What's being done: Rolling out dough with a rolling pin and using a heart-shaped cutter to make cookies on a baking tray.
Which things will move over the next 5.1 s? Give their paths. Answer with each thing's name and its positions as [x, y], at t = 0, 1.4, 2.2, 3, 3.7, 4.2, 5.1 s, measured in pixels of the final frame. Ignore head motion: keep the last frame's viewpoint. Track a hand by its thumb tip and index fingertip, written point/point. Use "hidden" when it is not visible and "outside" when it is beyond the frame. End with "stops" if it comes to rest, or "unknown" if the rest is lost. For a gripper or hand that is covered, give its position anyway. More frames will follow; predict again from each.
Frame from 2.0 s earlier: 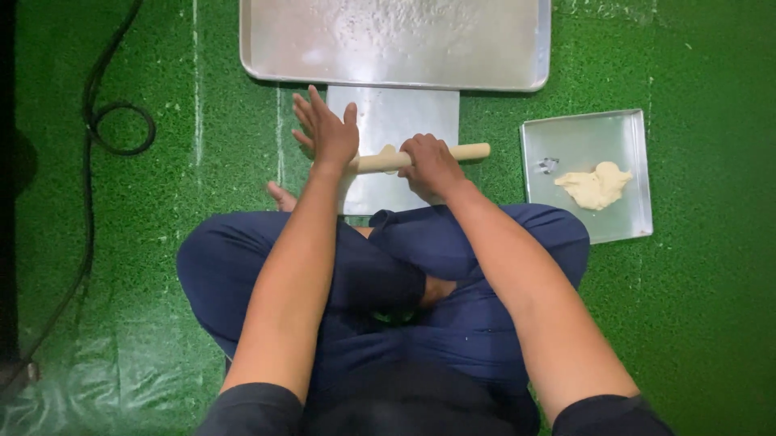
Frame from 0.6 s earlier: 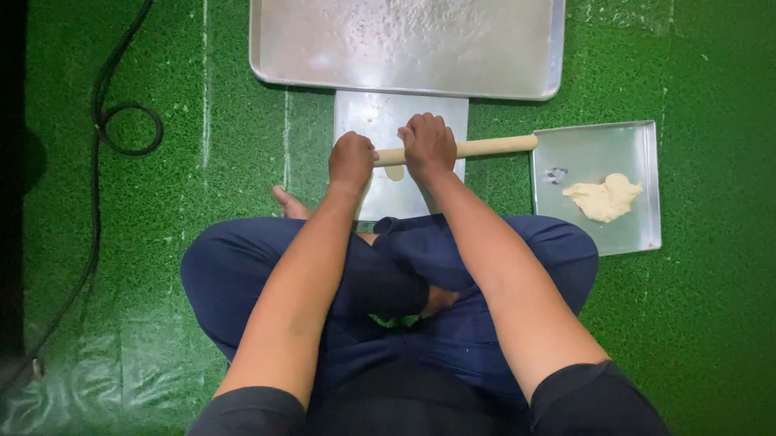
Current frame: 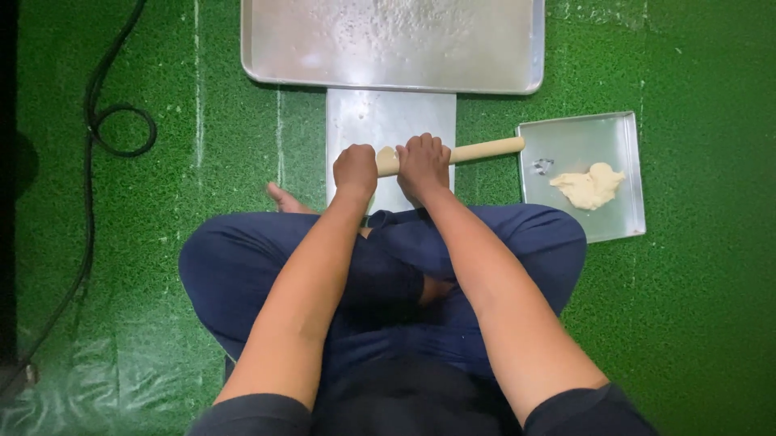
wooden rolling pin: [432, 157] [434, 149] [432, 152] [430, 162] [459, 124] [462, 110] [339, 116]
left hand: [366, 166]/[366, 164] [368, 170]/[364, 163] [362, 167]/[363, 162] [365, 176]/[363, 171] [384, 174]/[362, 139] [410, 206]/[390, 166] [339, 124]/[304, 116]
right hand: [398, 146]/[409, 157] [398, 132]/[410, 113] [397, 141]/[410, 125] [396, 165]/[411, 143] [445, 134]/[449, 111] [454, 110]/[464, 90] [340, 128]/[341, 103]

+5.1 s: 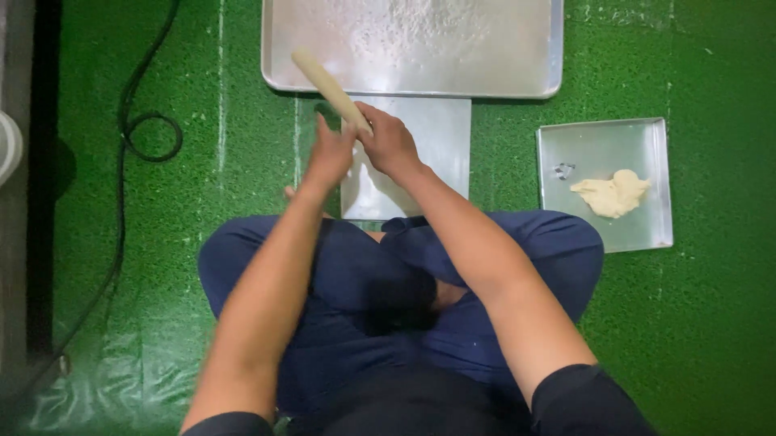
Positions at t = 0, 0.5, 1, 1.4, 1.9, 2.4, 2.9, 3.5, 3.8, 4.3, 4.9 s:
wooden rolling pin: [354, 117] [393, 130] [403, 131] [432, 111] [418, 160] [410, 163] [415, 170] [415, 169] stops
left hand: [353, 126]/[320, 117] [399, 186]/[385, 163] [398, 183]/[397, 175] [381, 159]/[370, 153] [353, 135]/[339, 135] [359, 178]/[339, 170] [360, 192]/[347, 175] [358, 189]/[349, 174] [361, 169]/[348, 158] [360, 171]/[352, 157] [359, 175]/[353, 160]
right hand: [355, 130]/[356, 105] [380, 123]/[399, 102] [382, 141]/[412, 117] [433, 130]/[435, 107] [425, 174]/[418, 152] [410, 161]/[407, 158] [419, 176]/[418, 166] [420, 174]/[418, 161] [419, 155]/[419, 150] [421, 161]/[423, 152] [423, 172]/[425, 155]

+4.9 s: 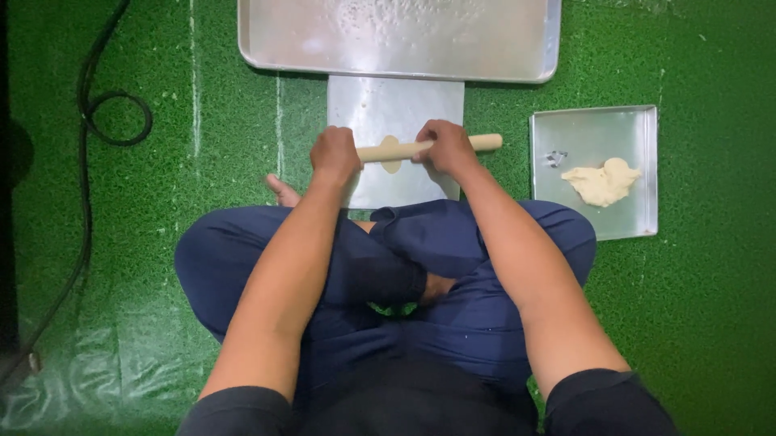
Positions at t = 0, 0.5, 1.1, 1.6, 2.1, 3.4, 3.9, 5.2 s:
wooden rolling pin: [410, 150] [409, 146] [445, 132] [463, 116] [462, 115] [565, 78] [547, 57] [433, 98]
flat square metal board: [395, 143] [395, 143] [395, 143] [392, 140] [391, 139] [471, 67] [449, 60] [350, 108]
small flattened dough piece: [389, 154] [389, 154] [389, 154] [387, 151] [386, 150] [466, 65] [436, 65] [348, 121]
large metal baking tray: [399, 38] [399, 38] [399, 38] [399, 38] [399, 38] outside [425, 37] [420, 74]
left hand: [353, 163]/[347, 147] [359, 157]/[348, 142] [340, 118]/[323, 118] [342, 123]/[315, 141] [327, 126]/[320, 146] [382, 51]/[386, 58] [424, 146]/[417, 148] [307, 102]/[287, 100]
right hand: [418, 159]/[420, 142] [418, 148]/[419, 139] [448, 146]/[448, 130] [456, 128]/[469, 126] [448, 130]/[465, 125] [541, 92]/[532, 90] [511, 71]/[517, 61] [427, 117]/[437, 96]

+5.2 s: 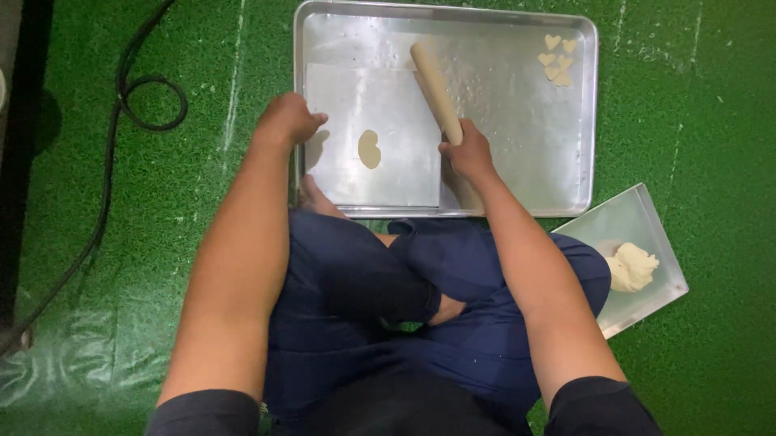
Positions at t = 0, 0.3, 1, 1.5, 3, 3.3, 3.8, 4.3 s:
wooden rolling pin: [451, 127] [415, 147] [398, 161] [405, 143] [402, 142] [376, 147] [384, 130] [392, 125]
left hand: [324, 119]/[303, 114] [313, 114]/[298, 106] [307, 163]/[282, 99] [329, 178]/[292, 122] [329, 172]/[297, 118] stops
right hand: [443, 145]/[454, 125] [410, 160]/[415, 135] [372, 138]/[382, 120] [383, 94]/[407, 65] [388, 152]/[394, 135] [368, 159]/[380, 140] [382, 125]/[395, 99] [403, 114]/[421, 80]

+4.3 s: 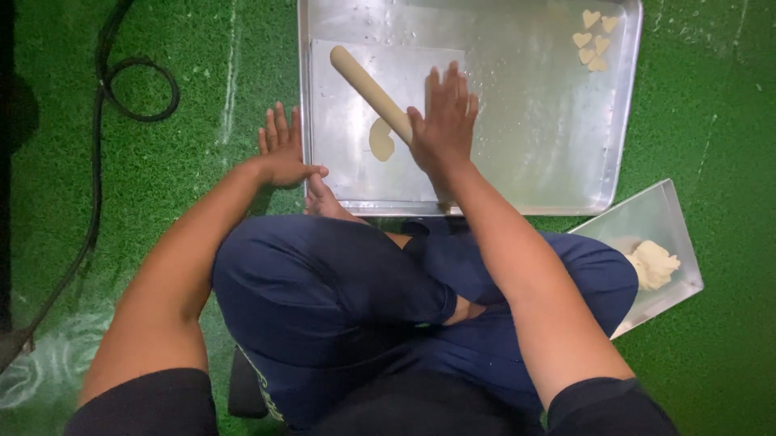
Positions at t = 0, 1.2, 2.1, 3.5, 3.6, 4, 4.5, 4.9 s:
wooden rolling pin: [398, 122] [685, 241] [635, 258] stops
metal heart-shaped cutter: hidden hidden hidden [412, 148] [408, 147] [400, 149] stops
left hand: [330, 169]/[295, 107] [459, 274]/[454, 223] [431, 234]/[419, 190] [404, 143]/[408, 136] [401, 140]/[408, 132] [391, 143]/[392, 139] [383, 144]/[381, 143] [373, 122]/[366, 114]
right hand: [410, 110]/[430, 73] [670, 232]/[683, 233] [611, 244]/[626, 242] [427, 157]/[421, 141] [416, 162]/[416, 147] [403, 170]/[417, 142] [387, 169]/[398, 142] [397, 163]/[407, 139]

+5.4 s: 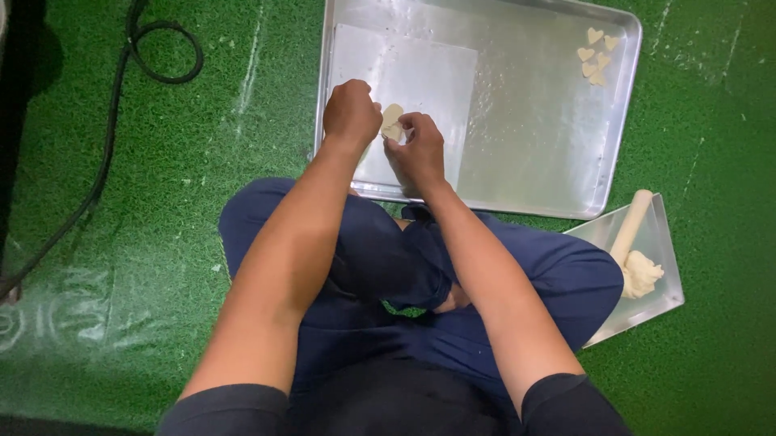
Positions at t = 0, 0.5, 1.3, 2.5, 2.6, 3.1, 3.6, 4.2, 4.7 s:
left hand: [372, 105]/[362, 94] [372, 107]/[366, 95] [379, 128]/[381, 125] [385, 129]/[383, 125] [382, 130]/[381, 125] [381, 132]/[377, 128] [380, 134]/[375, 130] [379, 136]/[376, 133] [360, 102]/[356, 93]
right hand: [388, 140]/[402, 121] [391, 142]/[402, 123] [404, 129]/[408, 125] [408, 127]/[409, 124] [407, 128]/[409, 126] [404, 130]/[405, 129] [405, 131]/[405, 130] [407, 134]/[405, 132] [391, 135]/[396, 115]

